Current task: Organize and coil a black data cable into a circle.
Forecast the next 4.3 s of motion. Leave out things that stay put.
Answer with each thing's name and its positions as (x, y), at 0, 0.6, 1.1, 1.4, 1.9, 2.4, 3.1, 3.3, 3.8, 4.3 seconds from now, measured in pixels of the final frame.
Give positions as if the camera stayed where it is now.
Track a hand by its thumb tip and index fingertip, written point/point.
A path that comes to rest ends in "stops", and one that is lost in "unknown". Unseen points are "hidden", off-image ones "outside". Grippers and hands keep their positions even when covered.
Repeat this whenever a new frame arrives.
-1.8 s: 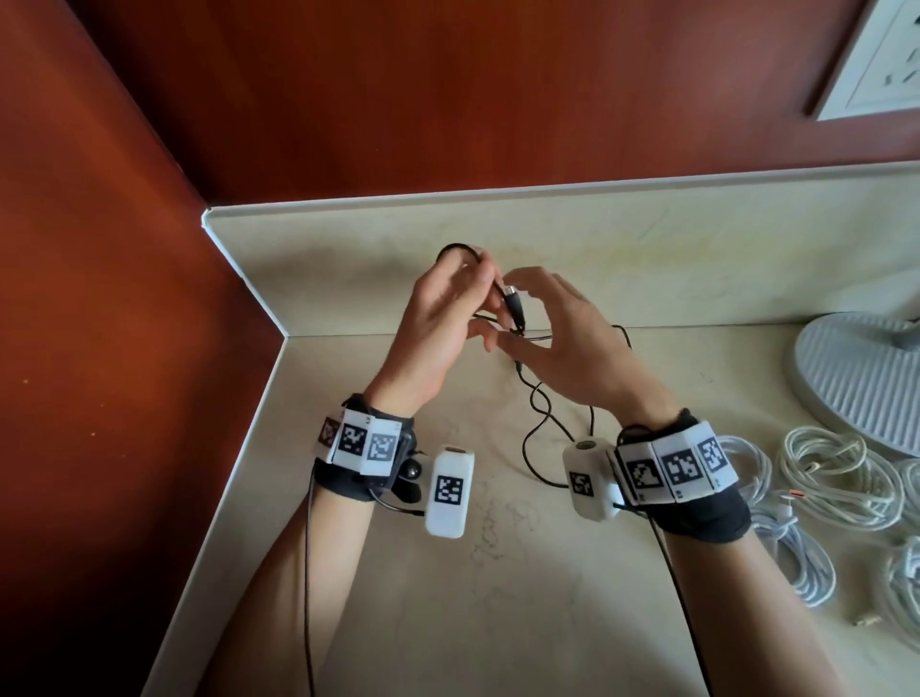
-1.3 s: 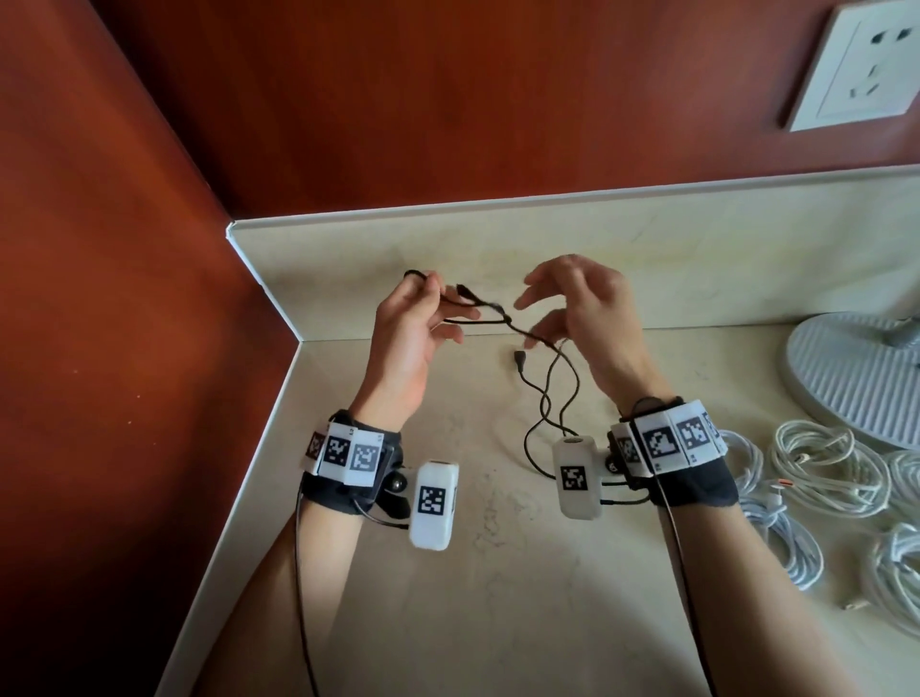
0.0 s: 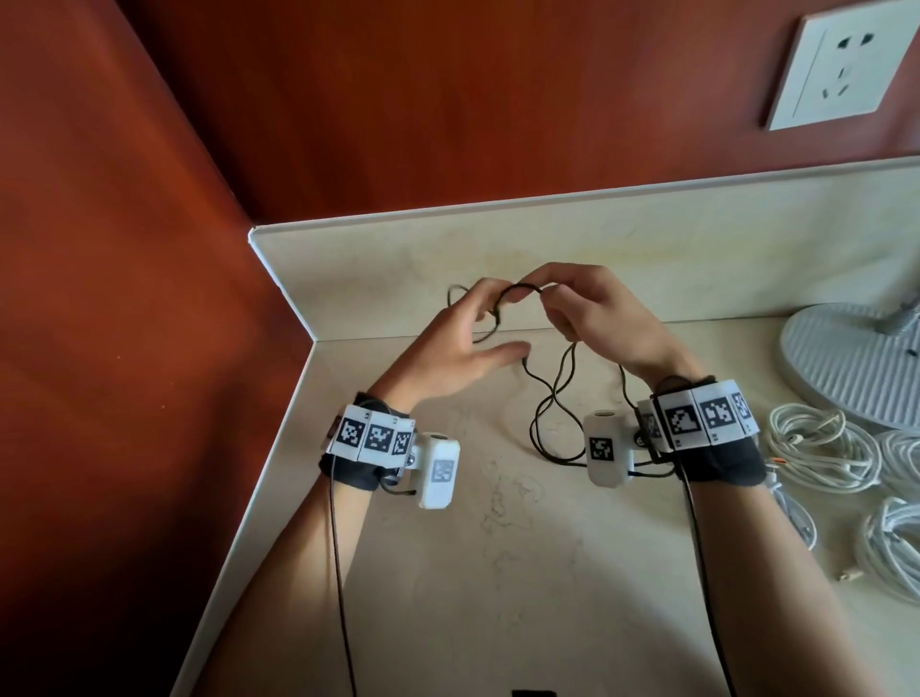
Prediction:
black data cable: (535, 292) (537, 301) (515, 327) (492, 306) (507, 288) (469, 315) (485, 302) (504, 307) (476, 308) (482, 303)
left hand: (521, 339)/(519, 302) (480, 319)/(490, 337) (448, 268)/(454, 276) (470, 318)/(467, 308) (483, 297)/(490, 282) (463, 281)/(444, 255) (444, 262)/(488, 290) (494, 305)/(480, 344) (509, 306)/(494, 324) (452, 262)/(499, 305)
right hand: (555, 292)/(517, 298) (557, 301)/(561, 268) (471, 339)/(475, 335) (511, 307)/(512, 333) (515, 277)/(517, 315) (482, 323)/(479, 347) (471, 307)/(500, 320) (491, 315)/(492, 307) (497, 324)/(463, 292) (466, 307)/(453, 297)

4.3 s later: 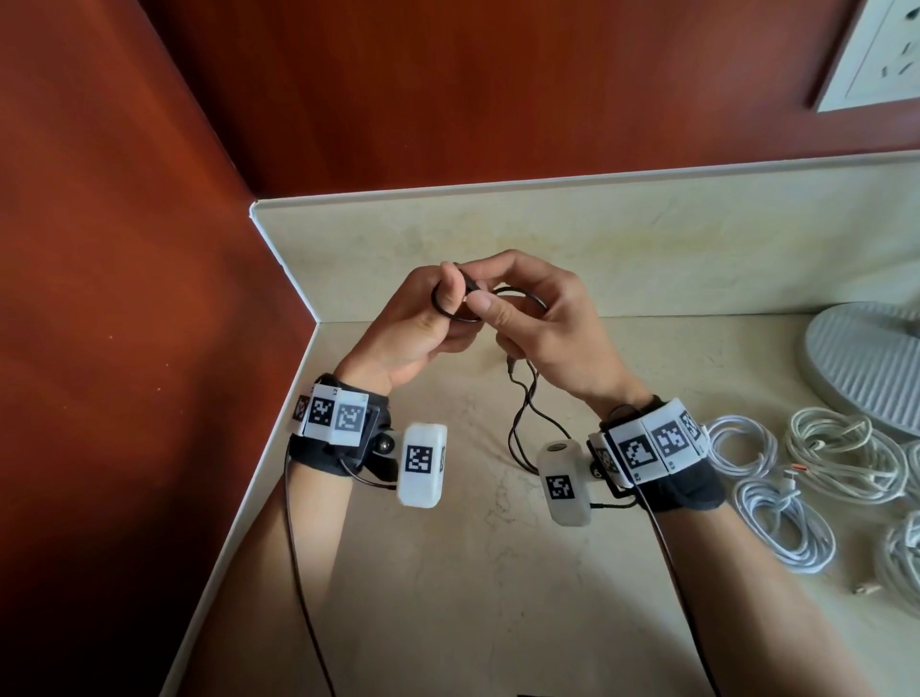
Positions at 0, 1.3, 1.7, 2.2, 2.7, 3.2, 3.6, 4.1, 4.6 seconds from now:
black data cable: (496, 292) (485, 260) (482, 279) (508, 269) (498, 274) (502, 298) (508, 300) (490, 290) (495, 326)
left hand: (467, 248)/(514, 295) (408, 208)/(471, 220) (406, 213)/(465, 230) (522, 259)/(520, 236) (515, 269)/(512, 242) (504, 258)/(531, 256) (500, 261)/(537, 294) (435, 222)/(491, 268) (527, 359)/(521, 323)
right hand: (479, 296)/(465, 285) (496, 270)/(495, 268) (505, 291)/(510, 306) (523, 266)/(529, 244) (490, 296)/(487, 285) (483, 321)/(484, 308) (485, 331)/(493, 334) (529, 310)/(518, 337) (536, 262)/(543, 303)

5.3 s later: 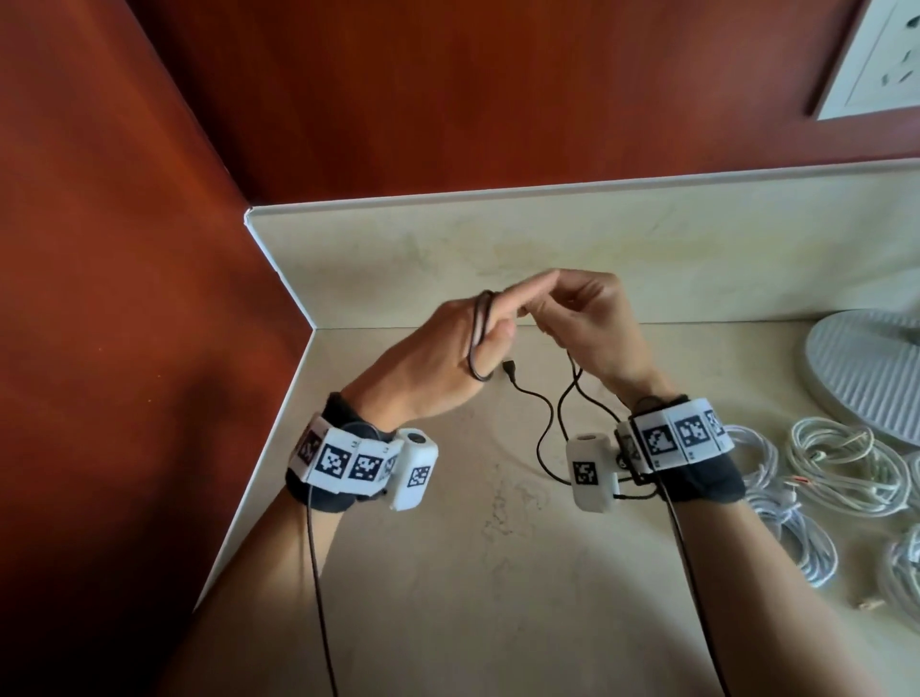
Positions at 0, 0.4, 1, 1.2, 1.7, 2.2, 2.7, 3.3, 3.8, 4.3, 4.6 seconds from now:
black data cable: (480, 331) (438, 288) (481, 353) (482, 369) (490, 357) (475, 338) (467, 325) (443, 297) (439, 282) (476, 284) (477, 279)
left hand: (506, 304)/(542, 257) (431, 247)/(434, 205) (501, 358)/(506, 365) (536, 385)/(564, 351) (557, 368)/(536, 367) (533, 332)/(550, 334) (497, 291)/(556, 251) (434, 237)/(452, 224) (396, 225)/(428, 218) (468, 224)/(483, 210) (457, 217)/(485, 209)
right hand: (522, 290)/(522, 314) (475, 338)/(447, 325) (479, 345)/(499, 346) (490, 348)/(535, 344) (504, 308)/(538, 307) (529, 288)/(550, 331) (516, 280)/(527, 315) (479, 347)/(510, 382) (548, 373)/(504, 340) (511, 352)/(539, 253) (508, 295)/(508, 314)

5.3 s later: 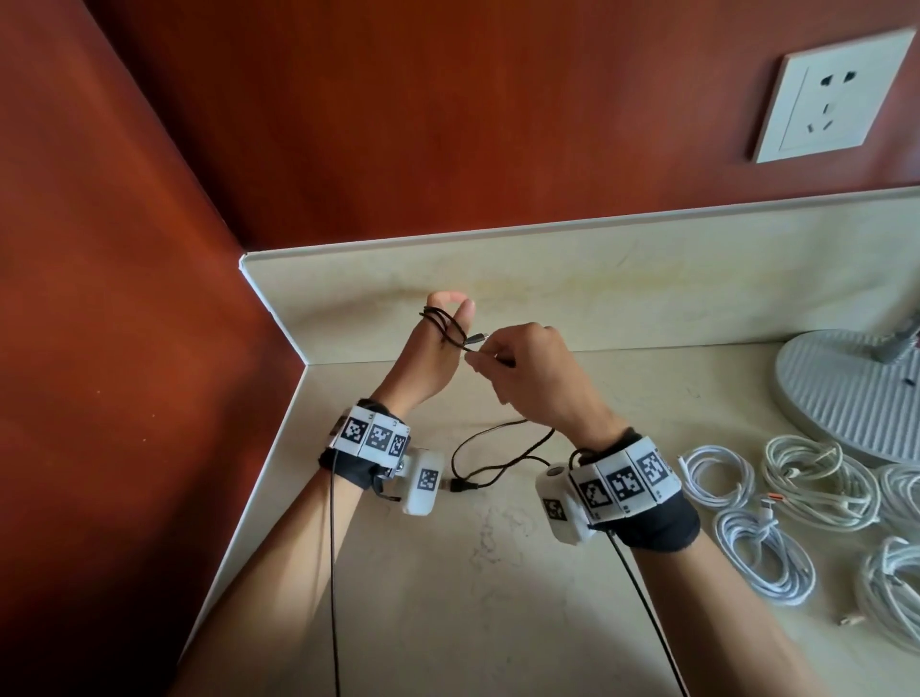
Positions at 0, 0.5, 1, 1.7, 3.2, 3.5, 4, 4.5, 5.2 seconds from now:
black data cable: (453, 333) (435, 339) (475, 407) (491, 334) (486, 348) (500, 378) (492, 378) (495, 360) (431, 321)
left hand: (465, 303)/(463, 299) (462, 319)/(443, 310) (512, 430)/(526, 402) (532, 318)/(506, 295) (512, 346)/(490, 342) (549, 377)/(529, 387) (536, 379)/(516, 377) (532, 345)/(548, 348) (458, 276)/(473, 286)
right hand: (477, 354)/(485, 375) (476, 342)/(457, 361) (489, 349)/(498, 349) (495, 334)/(506, 363) (494, 354)/(526, 347) (507, 363)/(553, 340) (512, 327)/(532, 330) (515, 310)/(522, 341) (495, 332)/(476, 363)

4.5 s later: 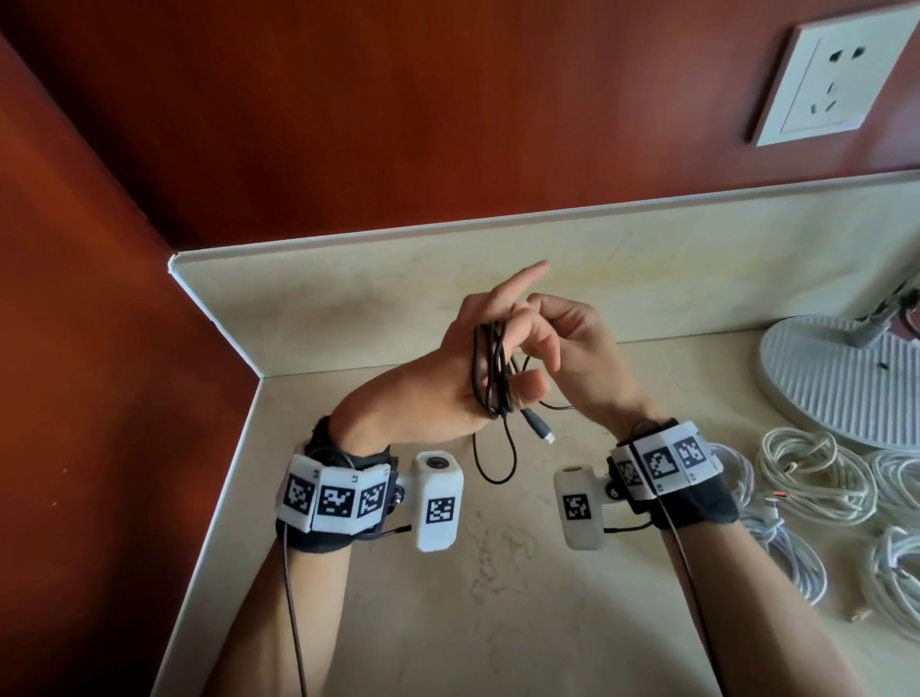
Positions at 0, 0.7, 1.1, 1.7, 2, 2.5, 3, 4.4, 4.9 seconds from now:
black data cable: (493, 374) (414, 331) (428, 316) (449, 342) (464, 356) (503, 395) (513, 405) (494, 394) (504, 398)
left hand: (554, 367)/(557, 360) (450, 280)/(460, 288) (454, 276)/(445, 281) (492, 327)/(445, 305) (504, 358)/(473, 304) (560, 402)/(554, 360) (578, 420)/(573, 385) (546, 395)/(543, 395) (546, 396)/(544, 404)
right hand: (508, 314)/(514, 346) (486, 338)/(465, 373) (456, 370)/(440, 387) (491, 359)/(506, 364) (501, 353)/(499, 352) (530, 344)/(543, 337) (531, 332)/(528, 337) (504, 370)/(535, 346) (523, 322)/(543, 348)

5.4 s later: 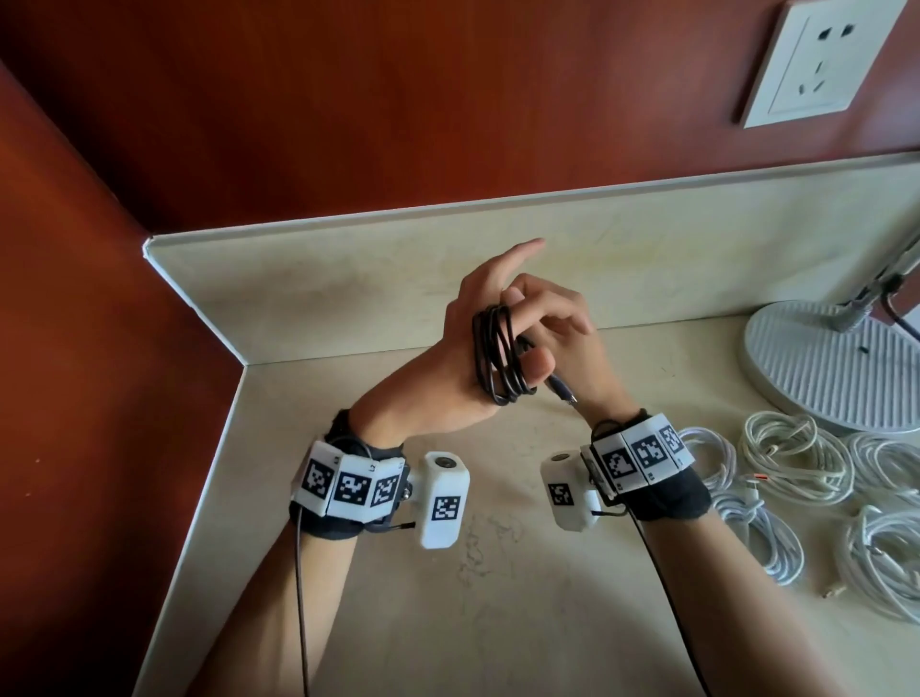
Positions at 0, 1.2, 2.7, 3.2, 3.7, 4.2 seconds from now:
black data cable: (497, 356) (435, 324) (458, 339) (420, 308) (391, 276) (416, 283)
left hand: (556, 340)/(582, 324) (476, 324)/(468, 288) (517, 315)/(548, 264) (438, 248)/(485, 204) (358, 216)/(424, 173) (416, 227)/(469, 217)
right hand: (500, 300)/(504, 329) (460, 335)/(491, 334) (493, 298)/(471, 318) (467, 311)/(460, 318) (418, 349)/(421, 333) (448, 321)/(444, 313)

